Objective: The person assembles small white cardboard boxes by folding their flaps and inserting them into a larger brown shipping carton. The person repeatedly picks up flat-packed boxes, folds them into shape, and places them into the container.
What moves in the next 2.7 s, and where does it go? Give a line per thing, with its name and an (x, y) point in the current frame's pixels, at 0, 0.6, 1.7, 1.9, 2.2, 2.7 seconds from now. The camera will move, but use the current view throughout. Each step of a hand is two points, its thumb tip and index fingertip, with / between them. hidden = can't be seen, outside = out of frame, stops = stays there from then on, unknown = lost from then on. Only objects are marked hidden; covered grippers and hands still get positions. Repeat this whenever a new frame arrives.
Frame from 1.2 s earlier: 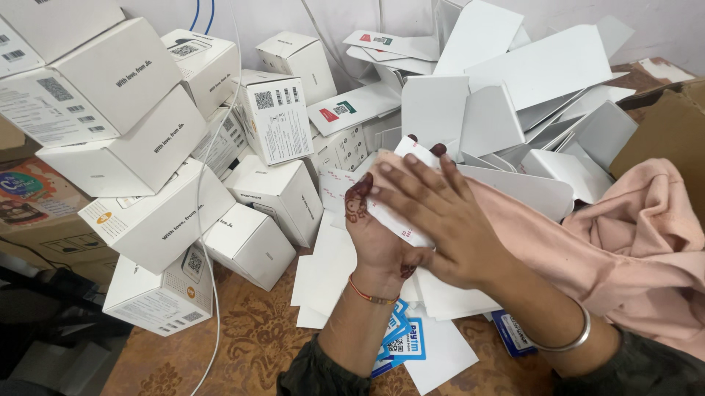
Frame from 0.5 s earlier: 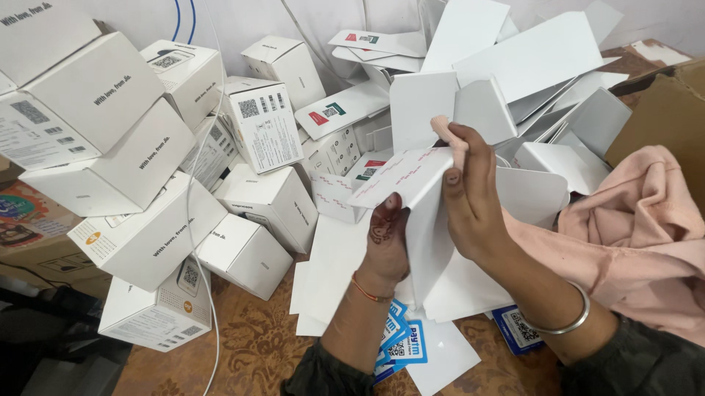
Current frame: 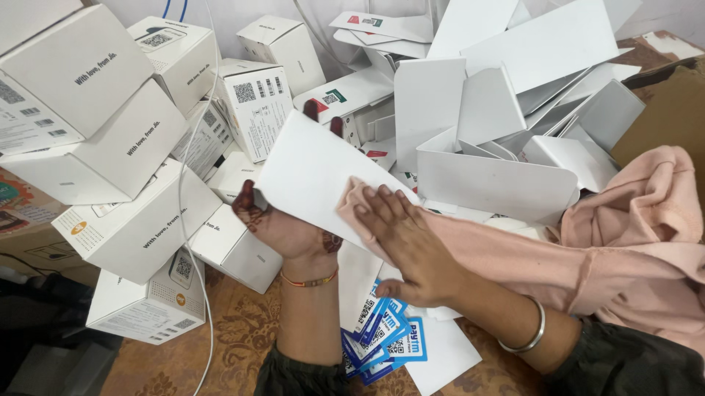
white folded QR-code stand: (325, 176) (311, 183) outside outside outside outside
pink cloth: (606, 262) (617, 267) outside stops
left hand: (237, 184)/(278, 108) (214, 196)/(256, 110) (632, 77)/outside outside outside outside
right hand: (377, 285)/(363, 201) (373, 282)/(359, 217) outside outside outside outside

